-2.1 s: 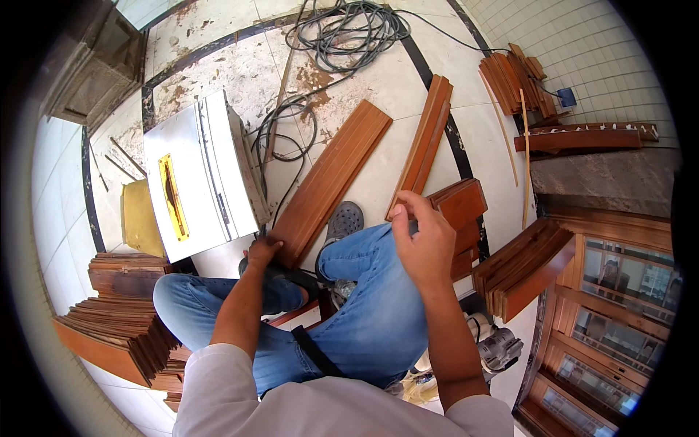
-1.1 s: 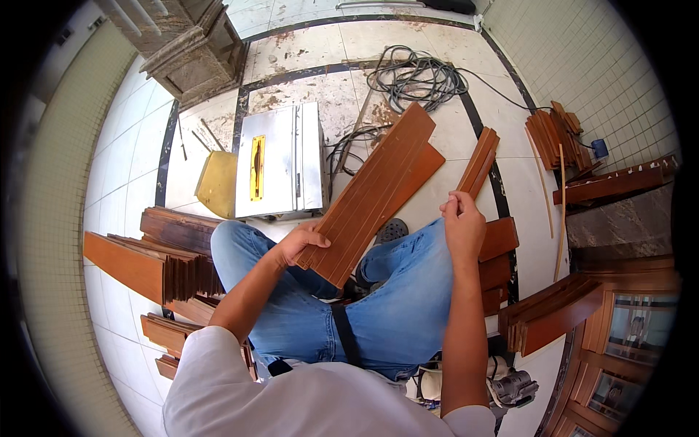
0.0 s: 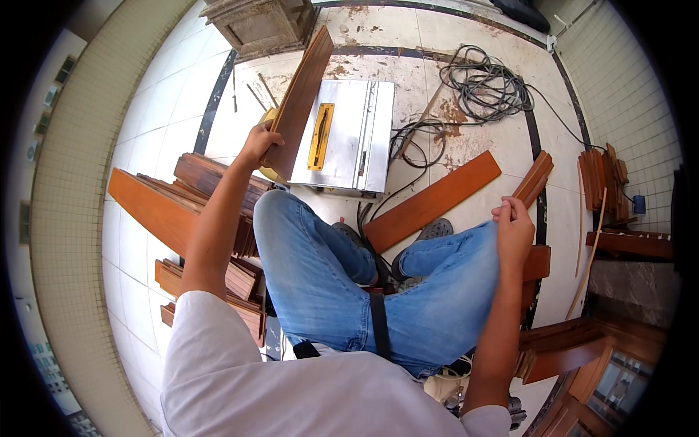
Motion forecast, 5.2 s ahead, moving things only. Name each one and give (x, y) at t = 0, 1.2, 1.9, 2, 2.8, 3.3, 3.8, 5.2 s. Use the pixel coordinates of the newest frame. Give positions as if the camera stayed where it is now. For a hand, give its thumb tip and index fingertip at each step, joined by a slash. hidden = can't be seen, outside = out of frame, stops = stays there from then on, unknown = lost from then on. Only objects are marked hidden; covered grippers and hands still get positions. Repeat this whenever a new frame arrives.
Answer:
bundle of grooved wooden floorboards: (297, 104) (327, 63) (324, 89) (323, 92) (309, 130) (303, 146) (300, 156) (246, 198)
left hand: (281, 140)/(286, 129) (315, 102)/(316, 86) (305, 148)/(307, 128) (303, 154)/(305, 132) (286, 218)/(287, 188) (277, 255)/(275, 224) (275, 261)/(274, 229) (224, 299)/(235, 265)
right hand: (507, 202)/(503, 200) (526, 213)/(520, 214) (520, 206)/(514, 206) (517, 203)/(510, 203) (514, 202)/(508, 201) (516, 206)/(511, 205) (515, 206)/(510, 205) (503, 203)/(502, 198)

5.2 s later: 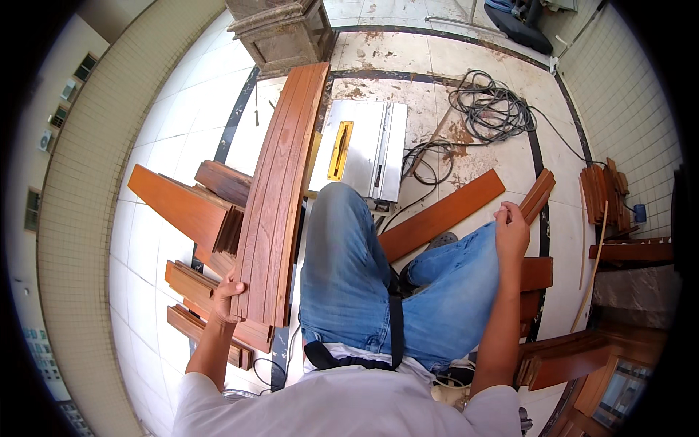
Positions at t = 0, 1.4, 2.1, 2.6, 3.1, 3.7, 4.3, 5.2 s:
bundle of grooved wooden floorboards: (277, 191) (566, 302) (566, 375) (574, 361) (573, 368) stops
reddish-brown wooden floorboard: (441, 215) (441, 215) (441, 215) (441, 215) (441, 215) (445, 219) (458, 216) (445, 167)
left hand: (245, 286)/(257, 258) (355, 222)/(367, 215) (305, 198)/(301, 189) (307, 199)/(304, 193) (381, 248)/(382, 239) (387, 254)/(375, 238) (402, 248)/(402, 243) (396, 239)/(399, 221)
right hand: (504, 208)/(503, 204) (544, 339)/(526, 329) (555, 390)/(541, 397) (555, 374)/(558, 375) (519, 263)/(523, 251) (518, 260)/(520, 248) (516, 261)/(519, 248) (492, 182)/(466, 178)

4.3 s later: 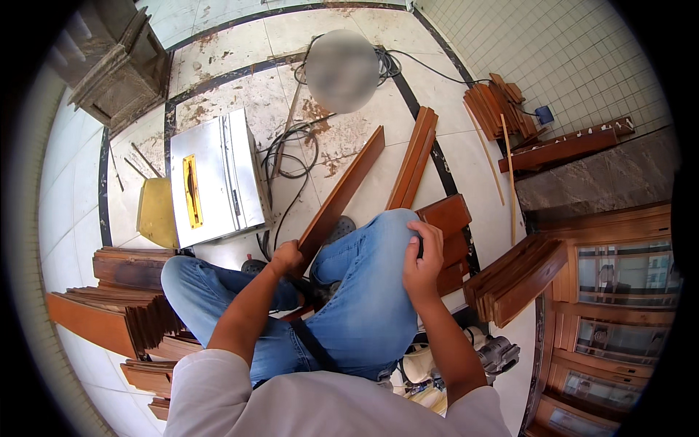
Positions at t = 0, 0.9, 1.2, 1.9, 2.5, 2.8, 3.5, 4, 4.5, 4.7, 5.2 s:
reddish-brown wooden floorboard: (341, 197) (291, 175) (312, 158) (347, 214) (357, 195) (338, 164) (120, 205) (137, 188) (171, 146) (171, 130) (174, 121)
left hand: (299, 255)/(297, 248) (263, 292)/(264, 260) (308, 316)/(288, 288) (316, 308)/(321, 293) (339, 315)/(339, 279) (326, 317)/(321, 281) (141, 271)/(139, 245) (138, 234)/(138, 218) (170, 199)/(167, 184) (174, 180)/(171, 167) (176, 164)/(176, 152)
right hand: (414, 237)/(412, 224) (348, 171)/(318, 176) (310, 185)/(285, 198) (333, 191)/(305, 209) (338, 193)/(301, 210) (333, 183)/(304, 187) (284, 217)/(289, 217) (285, 241)/(292, 231) (288, 245)/(297, 237) (290, 247)/(300, 240) (300, 244)/(311, 238)

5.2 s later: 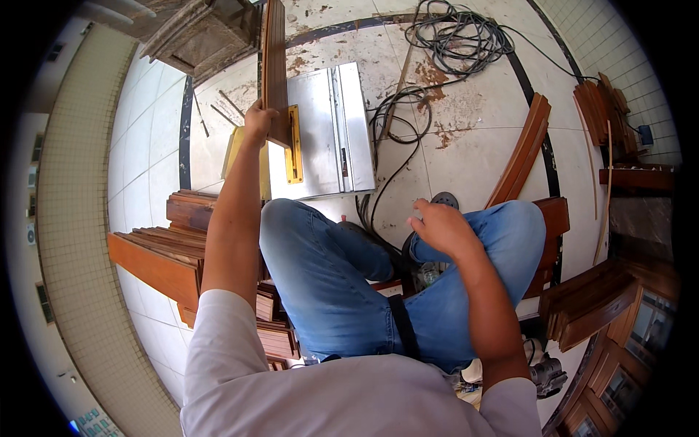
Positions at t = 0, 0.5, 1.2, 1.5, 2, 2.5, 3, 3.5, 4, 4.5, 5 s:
reddish-brown wooden floorboard: (274, 68) (277, 99) (279, 206) (271, 242) (258, 169) (343, 157) (346, 151) (408, 178) (413, 194) (416, 209) (414, 200)
orange air blow gun: hidden hidden hidden hidden hidden hidden hidden (436, 284) (491, 304) (453, 365) (450, 364)
left hand: (274, 113)/(274, 101) (277, 168)/(274, 150) (292, 317)/(283, 296) (284, 345)/(277, 324) (273, 344)/(256, 317) (283, 298)/(256, 278) (293, 272)/(309, 278) (377, 252)/(369, 249) (381, 245)/(371, 255) (381, 240)/(369, 253) (380, 239)/(364, 256)
right hand: (411, 220)/(423, 215) (395, 217)/(404, 208) (379, 224)/(387, 213) (380, 224)/(390, 213) (330, 243)/(314, 209) (336, 242)/(322, 214) (495, 203)/(465, 193) (433, 294)/(442, 284) (477, 303)/(473, 303) (440, 371)/(451, 368) (438, 367)/(449, 365)

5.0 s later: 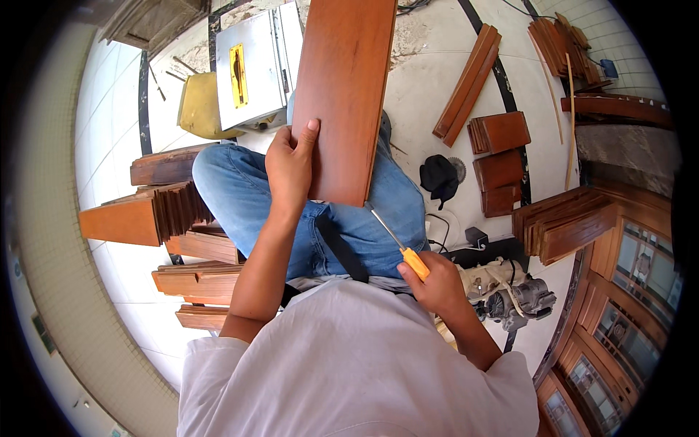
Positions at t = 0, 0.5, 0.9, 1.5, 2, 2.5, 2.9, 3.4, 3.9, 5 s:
reddish-brown wooden floorboard: (343, 85) (357, 35) (356, 30) (360, 42) (297, 41) (292, 75) (320, 36) (521, 76) (561, 220) (577, 233)
orange air blow gun: (415, 263) (469, 18) outside (444, 246) (442, 172) (460, 54) (406, 189) hidden hidden (421, 193)
left hand: (313, 122)/(303, 148) (315, 116)/(304, 141) (315, 115)/(304, 141) (298, 110)/(324, 124) (274, 152)/(336, 176) (274, 202)/(320, 227) (268, 187)/(294, 196) (428, 127)/(413, 125) (483, 195)/(476, 191) (365, 113)/(367, 110)
right hand: (401, 266)/(415, 267) (448, 16)/(458, 50) outside (427, 253)/(439, 259) (416, 177)/(436, 189) (447, 56)/(456, 88) (398, 190)/(405, 193) (456, 191)/(438, 178) (529, 250)/(512, 249) (536, 246)/(554, 254)

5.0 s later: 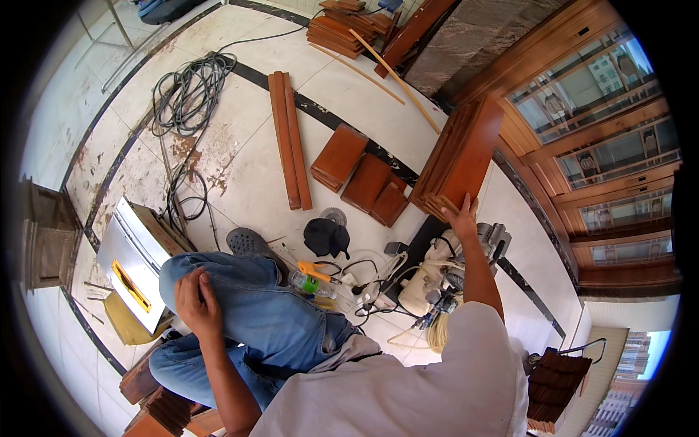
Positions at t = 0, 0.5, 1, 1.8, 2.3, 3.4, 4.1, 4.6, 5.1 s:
right hand: (446, 207)/(467, 194) (457, 204)/(469, 187) (299, 266)/(297, 253) (250, 328)/(232, 315) (264, 312)/(251, 301) (261, 226)/(252, 218) (251, 204)/(252, 205) (250, 228)/(259, 227) (348, 82)/(350, 89)

